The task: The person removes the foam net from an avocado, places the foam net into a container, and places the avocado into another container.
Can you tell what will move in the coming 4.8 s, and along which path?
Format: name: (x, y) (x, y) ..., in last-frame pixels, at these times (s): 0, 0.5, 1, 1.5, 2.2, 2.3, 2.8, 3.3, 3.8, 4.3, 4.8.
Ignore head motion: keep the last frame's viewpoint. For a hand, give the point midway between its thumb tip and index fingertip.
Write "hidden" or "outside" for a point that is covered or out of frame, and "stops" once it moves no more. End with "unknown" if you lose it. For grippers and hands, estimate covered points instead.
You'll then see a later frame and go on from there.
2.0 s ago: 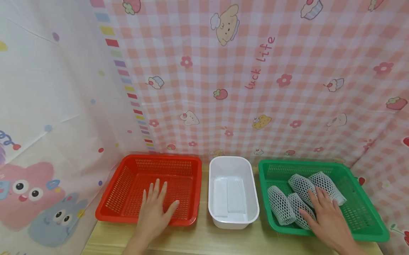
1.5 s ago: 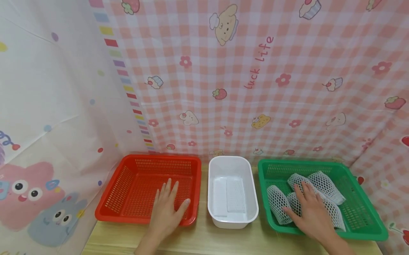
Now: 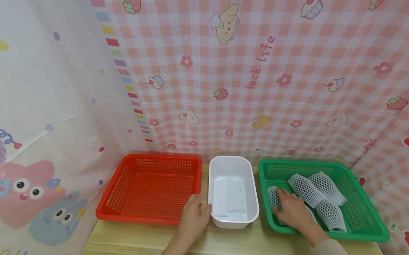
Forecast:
dark avocado: (274, 200) (273, 200) (274, 197) (280, 191) (281, 193) (281, 193) (276, 202) (269, 215) (257, 235) (243, 247) (235, 250)
white foam net: (273, 198) (273, 198) (274, 195) (279, 189) (279, 190) (279, 191) (275, 200) (268, 213) (255, 233) (241, 245) (233, 248)
left hand: (206, 196) (209, 199) (209, 199) (209, 199) (209, 199) (209, 199) (210, 199) (210, 200) (210, 208) (214, 226) (216, 233)
right hand: (270, 196) (270, 195) (271, 193) (277, 187) (277, 188) (277, 188) (272, 197) (264, 209) (252, 229) (238, 242) (229, 244)

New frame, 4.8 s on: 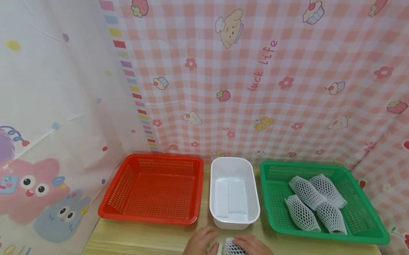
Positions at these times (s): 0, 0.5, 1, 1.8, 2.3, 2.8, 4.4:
dark avocado: (236, 249) (230, 250) (234, 251) (235, 250) (233, 249) (232, 249) (224, 248)
left hand: (217, 233) (218, 239) (217, 242) (225, 246) (227, 244) stops
right hand: (230, 245) (225, 248) (234, 243) (240, 247) (243, 245) (245, 244) (247, 246)

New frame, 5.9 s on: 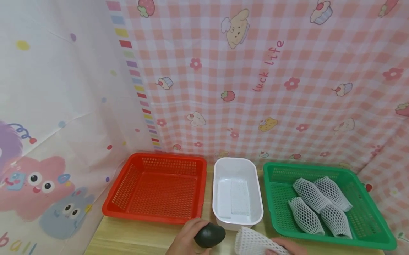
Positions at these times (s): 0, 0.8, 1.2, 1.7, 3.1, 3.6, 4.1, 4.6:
dark avocado: (210, 236) (186, 202) (184, 199) (184, 201) (184, 205) stops
white foam net: hidden (258, 220) (250, 205) (242, 190) (234, 192) stops
left hand: (210, 232) (188, 200) (186, 196) (185, 196) (185, 202) stops

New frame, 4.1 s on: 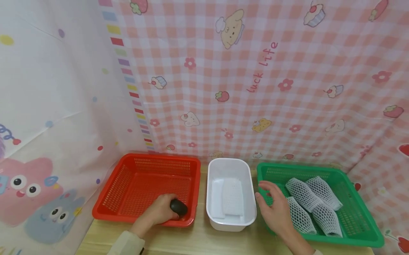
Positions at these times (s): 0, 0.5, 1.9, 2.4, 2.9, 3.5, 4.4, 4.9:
dark avocado: (300, 215) (300, 215) hidden (294, 202) (295, 201) (290, 204) (275, 219) (262, 231)
white foam net: (300, 215) (300, 215) hidden (292, 199) (291, 198) (287, 201) (272, 216) (260, 230)
left hand: (180, 204) (179, 204) (177, 203) (176, 197) (178, 191) (182, 191) (196, 205) (202, 214)
right hand: (254, 187) (278, 194) unknown

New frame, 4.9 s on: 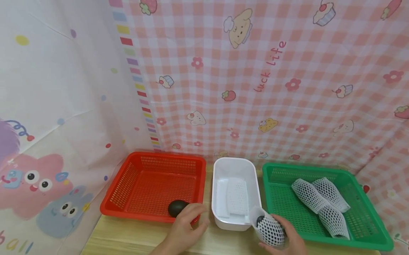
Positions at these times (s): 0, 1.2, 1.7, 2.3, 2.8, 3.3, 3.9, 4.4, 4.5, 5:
dark avocado: (270, 230) hidden (238, 247) (241, 247) (238, 246) (235, 245) (231, 245) (228, 246) (227, 245) (222, 243)
white foam net: (268, 228) hidden (236, 246) (240, 246) (240, 246) (240, 244) (239, 243) (239, 243) (239, 244) (242, 243)
left hand: (208, 212) (219, 234) (222, 239) (223, 240) (224, 241) (227, 239) (234, 243) (231, 242) (230, 241) (225, 239)

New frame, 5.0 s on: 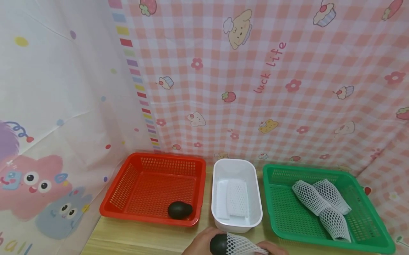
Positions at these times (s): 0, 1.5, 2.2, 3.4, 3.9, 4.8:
dark avocado: (222, 245) (204, 234) (180, 212) (160, 195) stops
white foam net: (242, 245) hidden (260, 224) (245, 190) (241, 183) (224, 188)
left hand: (225, 241) (208, 230) (185, 208) (165, 191) (163, 190) (162, 191)

